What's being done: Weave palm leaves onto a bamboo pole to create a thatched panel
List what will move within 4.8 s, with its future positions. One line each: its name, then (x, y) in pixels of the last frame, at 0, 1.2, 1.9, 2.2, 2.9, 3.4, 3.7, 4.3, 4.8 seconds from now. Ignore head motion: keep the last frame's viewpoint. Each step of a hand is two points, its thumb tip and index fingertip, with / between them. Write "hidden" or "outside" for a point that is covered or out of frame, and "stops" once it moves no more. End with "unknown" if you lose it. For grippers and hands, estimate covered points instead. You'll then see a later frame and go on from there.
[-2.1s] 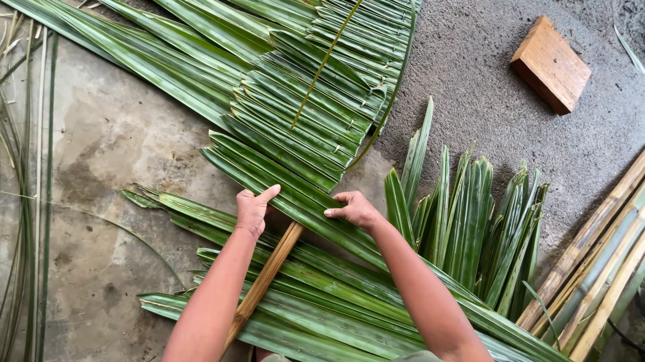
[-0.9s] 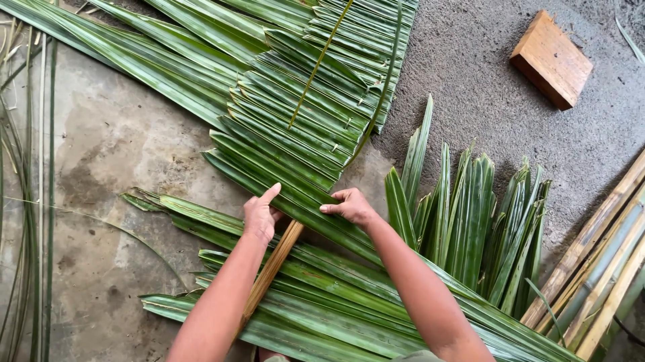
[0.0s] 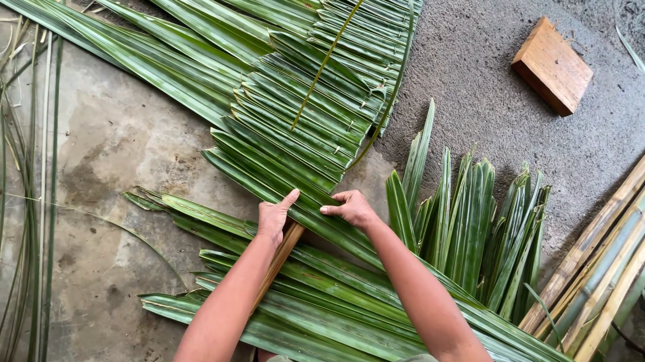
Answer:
bunch of long green palm leaves: (305, 203) (308, 206) (314, 207) (314, 207) (320, 210) (324, 209) (324, 208) (297, 194) (284, 187)
thatched leaf panel on bamboo pole: (307, 121) (306, 122) (304, 117) (306, 116) (317, 115) (320, 112) (319, 109) (324, 117) (325, 119)
left hand: (296, 197)/(288, 200) (301, 198)/(290, 195) (307, 193)/(293, 192) (304, 197)/(291, 194) (315, 203)/(300, 196) (320, 200)/(303, 190) (319, 200)/(304, 190) (321, 197)/(312, 198) (314, 209)/(294, 227)
right hand: (321, 211)/(324, 205) (321, 208)/(326, 203) (323, 225)/(336, 213) (325, 227)/(338, 213) (335, 226)/(346, 217) (338, 225)/(344, 226) (340, 216)/(350, 222) (312, 208)/(321, 210) (318, 206)/(325, 201)

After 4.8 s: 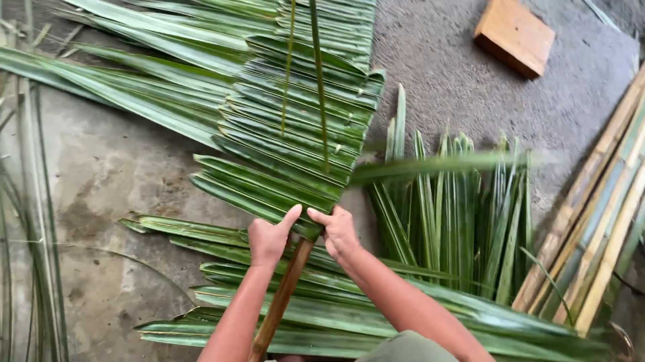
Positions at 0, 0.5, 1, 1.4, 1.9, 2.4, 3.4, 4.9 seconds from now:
bunch of long green palm leaves: (270, 195) (282, 200) (285, 192) (284, 193) (283, 194) (283, 194) (286, 189) (287, 186)
thatched leaf panel on bamboo pole: (299, 123) (316, 129) (311, 132) (309, 132) (309, 134) (308, 133) (309, 131) (312, 125)
left hand: (300, 212)/(285, 233) (258, 187)/(230, 184) (324, 197)/(313, 200) (315, 192)/(299, 198) (306, 204)/(294, 204) (305, 206)/(291, 207) (314, 192)/(301, 203) (320, 190)/(304, 199)
right hand: (307, 209)/(315, 203) (325, 215)/(330, 205) (319, 205)/(323, 197) (322, 197)/(327, 199) (325, 193)/(344, 192) (336, 208)/(336, 212) (330, 216)/(324, 220) (325, 220)/(327, 205)

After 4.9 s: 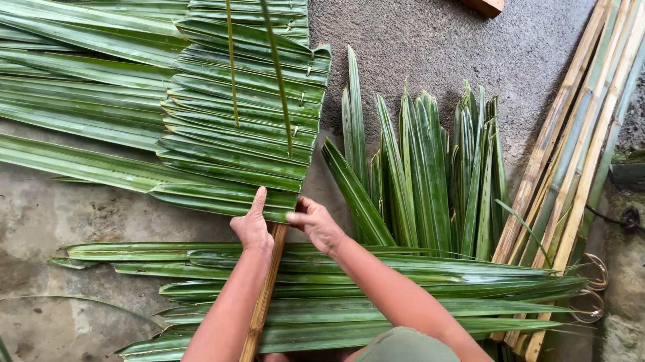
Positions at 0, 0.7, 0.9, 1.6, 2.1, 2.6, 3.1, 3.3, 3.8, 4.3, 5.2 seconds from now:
bunch of long green palm leaves: (234, 187) (233, 187) (232, 187) (234, 181) (235, 174) (234, 176) (231, 172) stops
left hand: (271, 186)/(257, 197) (256, 196)/(253, 205) (263, 188)/(253, 191) (268, 194)/(258, 198) (268, 191)/(259, 196) (273, 188)/(262, 196) (273, 182)/(263, 189) (271, 180)/(263, 190) (270, 182)/(262, 189) (271, 183)/(263, 188) (275, 173)/(262, 175)
right hand: (283, 216)/(284, 198) (285, 218)/(283, 216) (290, 217)/(284, 217) (298, 211)/(301, 206) (289, 183)/(292, 183) (293, 181)/(298, 184) (290, 176)/(302, 183) (280, 159)/(287, 159) (293, 192)/(290, 187) (290, 193)/(291, 196) (276, 177)/(282, 171)

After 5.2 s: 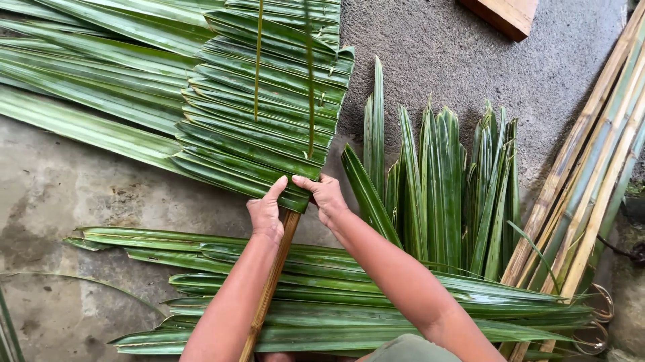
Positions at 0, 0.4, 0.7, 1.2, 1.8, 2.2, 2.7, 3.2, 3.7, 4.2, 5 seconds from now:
long thin stitching strip: (310, 64) (310, 64) (310, 64) (310, 64) (310, 64) (310, 64) (326, 22) (361, 60) (373, 116) (453, 174) (331, 271)
left hand: (292, 173)/(278, 174) (290, 173)/(275, 172) (289, 172)/(281, 173) (284, 168)/(279, 172) (289, 164)/(279, 175) (281, 171)/(270, 187) (281, 171)/(272, 187) (280, 170)/(263, 190) (284, 169)/(274, 181) stops
right hand: (291, 177)/(297, 172) (293, 170)/(297, 166) (294, 170)/(299, 167) (290, 168)/(295, 164) (290, 171)/(295, 166) (331, 162)/(333, 154) (248, 128)/(249, 122) (249, 103)/(251, 105) (300, 166)/(303, 168) (293, 166)/(294, 168) (289, 171)/(294, 175)

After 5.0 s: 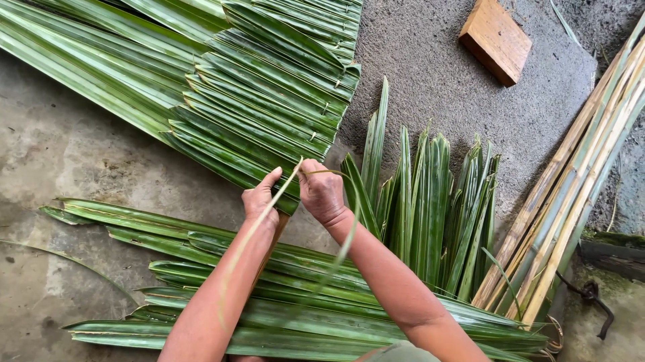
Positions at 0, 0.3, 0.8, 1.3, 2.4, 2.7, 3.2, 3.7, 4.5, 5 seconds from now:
bunch of long green palm leaves: (235, 159) (233, 160) (224, 159) (234, 167) (238, 167) (245, 167) (248, 171) (242, 169) (237, 165) (237, 167)
thatched leaf panel on bamboo pole: (265, 105) (265, 104) (257, 95) (270, 103) (276, 104) (280, 105) (285, 111) (280, 113) (265, 114) (262, 118)
long thin stitching strip: (328, 271) (300, 280) (360, 125) (205, 96) (238, 171) (206, 158) (286, 145) (309, 182) (333, 154) (325, 164)
left hand: (283, 173)/(273, 180) (284, 171)/(273, 179) (278, 170)/(270, 188) (274, 176)/(260, 190) (292, 172)/(277, 195) (297, 169)/(278, 195) (308, 172)/(285, 194) (292, 174)/(271, 195) (278, 176)/(265, 194) (273, 172)/(253, 201)
right hand: (296, 170)/(301, 175) (295, 171)/(300, 174) (328, 184)/(327, 175) (294, 192)/(296, 191) (294, 190)/(296, 195) (294, 190)/(296, 196) (294, 184)/(295, 193) (294, 193)/(292, 198) (271, 234)/(269, 231) unknown

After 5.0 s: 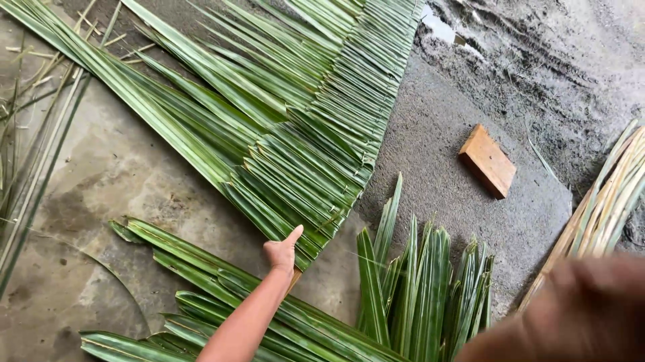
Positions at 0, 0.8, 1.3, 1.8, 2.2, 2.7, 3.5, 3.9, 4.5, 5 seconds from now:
bunch of long green palm leaves: (272, 216) (265, 214) (258, 209) (262, 214) (265, 212) (268, 208) (257, 212) stops
thatched leaf panel on bamboo pole: (302, 181) (298, 174) (294, 177) (294, 177) (294, 177) (301, 170) (291, 176) (293, 176) (292, 172) (288, 172)
long thin stitching strip: (354, 223) (339, 233) (324, 234) (301, 207) (293, 213) (298, 198) (279, 243) (296, 208) (289, 215) (329, 187)
left hand: (300, 226)/(278, 248) (289, 210)/(270, 224) (287, 214)/(277, 219) (284, 212)/(269, 224) (292, 221)/(284, 227) (293, 221)/(280, 238) (280, 220)/(259, 237) (281, 219)/(265, 234) (282, 209)/(270, 225) (285, 208)/(272, 221)

